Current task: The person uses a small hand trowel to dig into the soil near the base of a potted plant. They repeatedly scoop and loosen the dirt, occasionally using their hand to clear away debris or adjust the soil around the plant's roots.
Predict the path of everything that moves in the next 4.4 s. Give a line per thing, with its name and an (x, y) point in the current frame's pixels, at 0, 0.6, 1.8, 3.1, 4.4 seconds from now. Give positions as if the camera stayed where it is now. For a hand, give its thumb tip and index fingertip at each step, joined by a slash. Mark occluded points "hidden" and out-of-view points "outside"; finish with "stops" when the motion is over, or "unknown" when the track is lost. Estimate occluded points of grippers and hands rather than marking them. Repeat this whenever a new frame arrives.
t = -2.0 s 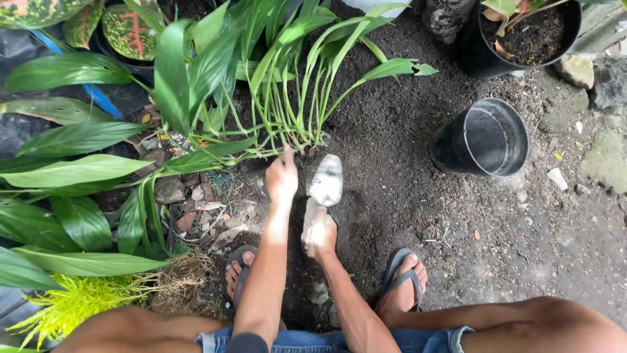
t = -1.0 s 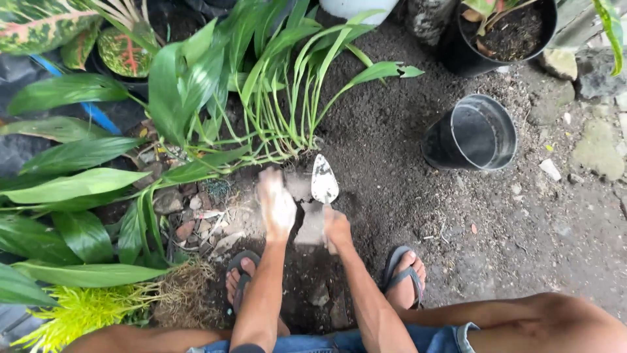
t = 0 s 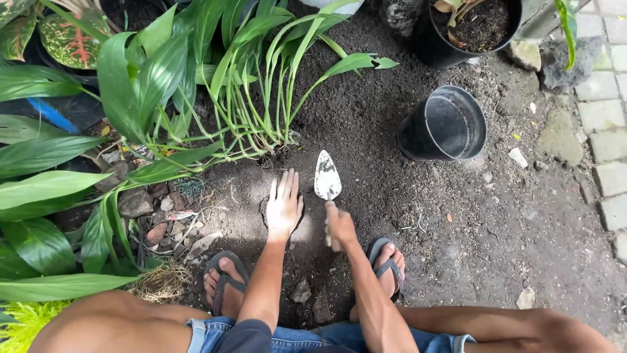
small metal hand trowel: (327, 182) (336, 196) (315, 193) (297, 197) (312, 195)
left hand: (301, 196)/(297, 173) (281, 176)/(293, 162) (303, 196)/(313, 167) (278, 207)/(283, 168) (301, 197)/(308, 165)
right hand: (327, 203)/(324, 222) (365, 232)/(374, 220) (326, 224)/(327, 207) (314, 222)/(319, 213) (328, 218)/(330, 218)

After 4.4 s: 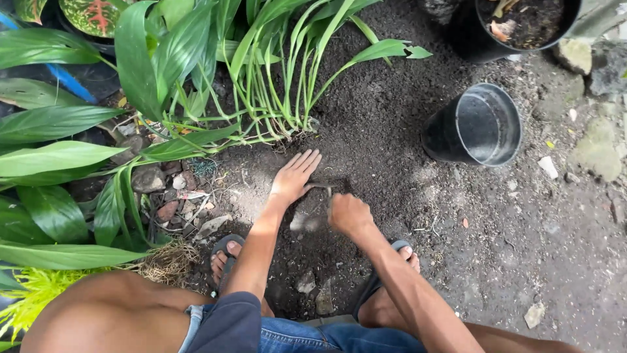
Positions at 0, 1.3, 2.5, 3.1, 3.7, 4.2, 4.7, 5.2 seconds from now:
small metal hand trowel: (322, 187) (344, 183) (339, 201) (336, 191) (322, 187) (323, 196) (318, 189) (325, 199)
left hand: (311, 188)/(320, 156) (330, 189)/(338, 157) (304, 207)/(302, 202) (304, 216)/(300, 208) (305, 221)/(291, 204) (272, 211)/(262, 192) (273, 211)/(262, 191) (270, 184)/(264, 174)
right hand: (336, 213)/(339, 213) (368, 202)/(369, 204) (352, 214)/(362, 223) (354, 211)/(359, 205) (341, 203)/(346, 197) (346, 207)/(353, 202) (334, 206)/(341, 201) (349, 213)/(354, 208)

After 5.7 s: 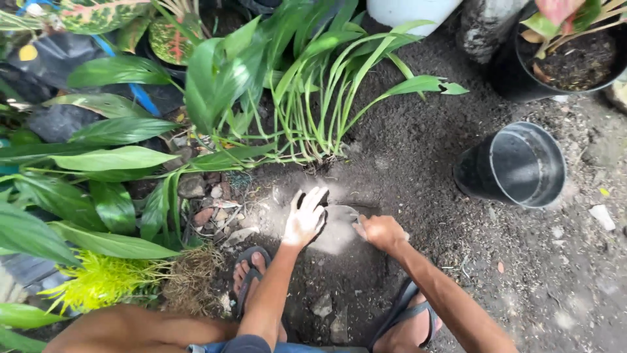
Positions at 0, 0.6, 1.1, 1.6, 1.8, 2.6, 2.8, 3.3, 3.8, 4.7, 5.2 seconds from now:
small metal hand trowel: (347, 214) (344, 223) (361, 222) (429, 150) (403, 137) (399, 119) (426, 127) (410, 152) (391, 156) (366, 162) (378, 156)
left hand: (325, 215)/(318, 214) (295, 216)/(301, 207) (314, 218)/(319, 208) (336, 227)/(332, 227) (335, 226)/(331, 228) (313, 187)/(311, 181) (303, 194)/(298, 176) (339, 153)/(311, 152) (363, 129)/(336, 139) (351, 147)/(331, 143) (357, 134)/(330, 140)
right hand: (358, 228)/(363, 222) (355, 237)/(365, 236) (381, 227)/(398, 238) (441, 162)/(444, 184) (401, 176)/(413, 166) (406, 147)/(412, 142) (417, 159)/(426, 158) (395, 177)/(403, 181) (376, 179)/(389, 179) (369, 175)/(358, 190) (373, 189)/(382, 183)

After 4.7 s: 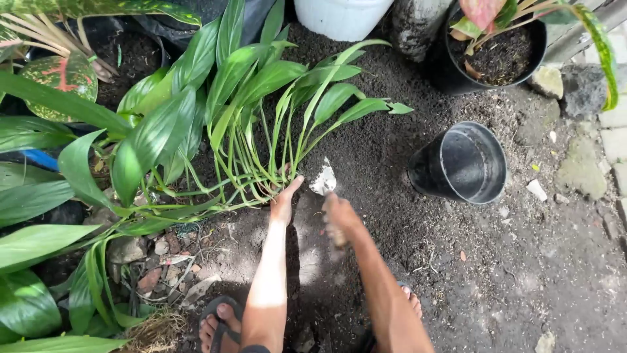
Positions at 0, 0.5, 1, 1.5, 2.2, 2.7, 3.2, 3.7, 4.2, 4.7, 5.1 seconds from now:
small metal hand trowel: (324, 182) (336, 176) (326, 168) (322, 174) (313, 160) (325, 189) (335, 192) (340, 191) (392, 166) (374, 147) (339, 221)
left hand: (306, 174)/(285, 169) (310, 161)/(283, 166) (320, 182)/(296, 185) (314, 182)/(292, 181) (301, 204)/(282, 191) (294, 226)/(283, 207) (292, 224)/(285, 208) (289, 228)/(283, 206) (289, 231)/(283, 209) (290, 226)/(280, 207) (249, 197)/(247, 186)
right hand: (330, 196)/(321, 213) (336, 211)/(344, 203) (327, 191)/(337, 195) (328, 193)/(338, 198) (323, 173)/(337, 174) (327, 211)/(329, 223) (339, 212)/(346, 216) (343, 215)/(350, 218) (380, 182)/(383, 187) (378, 151)/(370, 159) (359, 247)/(351, 247)

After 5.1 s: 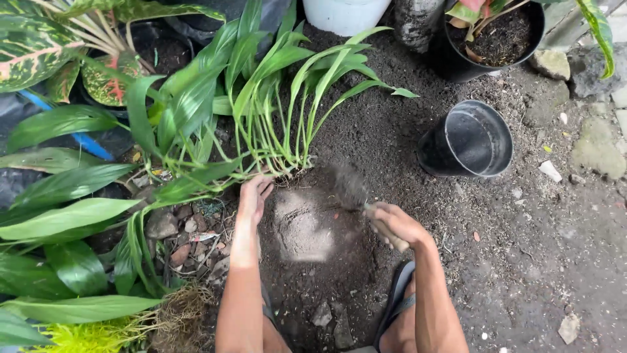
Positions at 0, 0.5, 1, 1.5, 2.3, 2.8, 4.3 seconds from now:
small metal hand trowel: (353, 191) (342, 191) (380, 153) (379, 118) (325, 205) (313, 189) (346, 197)
left hand: (269, 177)/(267, 169) (276, 182)/(269, 165) (280, 192)/(268, 183) (280, 197)/(270, 186) (283, 195)/(281, 180) (274, 197)/(274, 182) (302, 203)/(292, 183)
right hand: (372, 212)/(365, 216) (354, 210)/(358, 202) (398, 182)/(399, 172) (366, 126)/(370, 130) (349, 215)/(346, 217) (344, 210)/(337, 193) (370, 212)/(385, 214)

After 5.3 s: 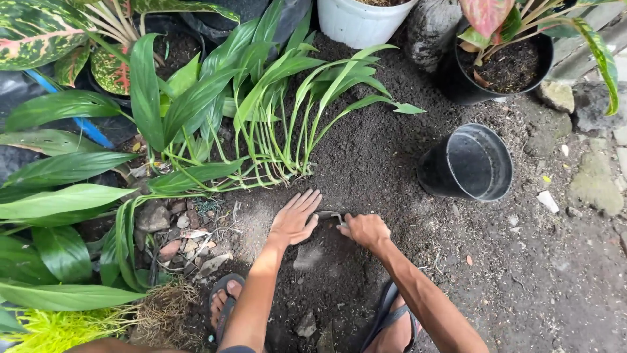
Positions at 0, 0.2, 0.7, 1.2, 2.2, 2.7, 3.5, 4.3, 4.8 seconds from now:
small metal hand trowel: (329, 216) (329, 217) (319, 236) (316, 225) (317, 208) (406, 145) (363, 144) (322, 140) (327, 140)
left hand: (318, 218)/(322, 198) (311, 210)/(321, 192) (266, 224)/(263, 205) (267, 222)/(264, 205) (255, 191)/(243, 178) (281, 199)/(268, 186) (280, 181)/(269, 165) (286, 170)/(278, 152) (283, 173)/(277, 154)
right hand: (343, 232)/(352, 223) (343, 233)/(352, 226) (334, 253)/(340, 244) (331, 239)/(343, 234) (336, 216)/(343, 228) (402, 168)/(410, 171) (368, 161)/(375, 159) (337, 154)/(337, 145) (337, 153)/(335, 145)

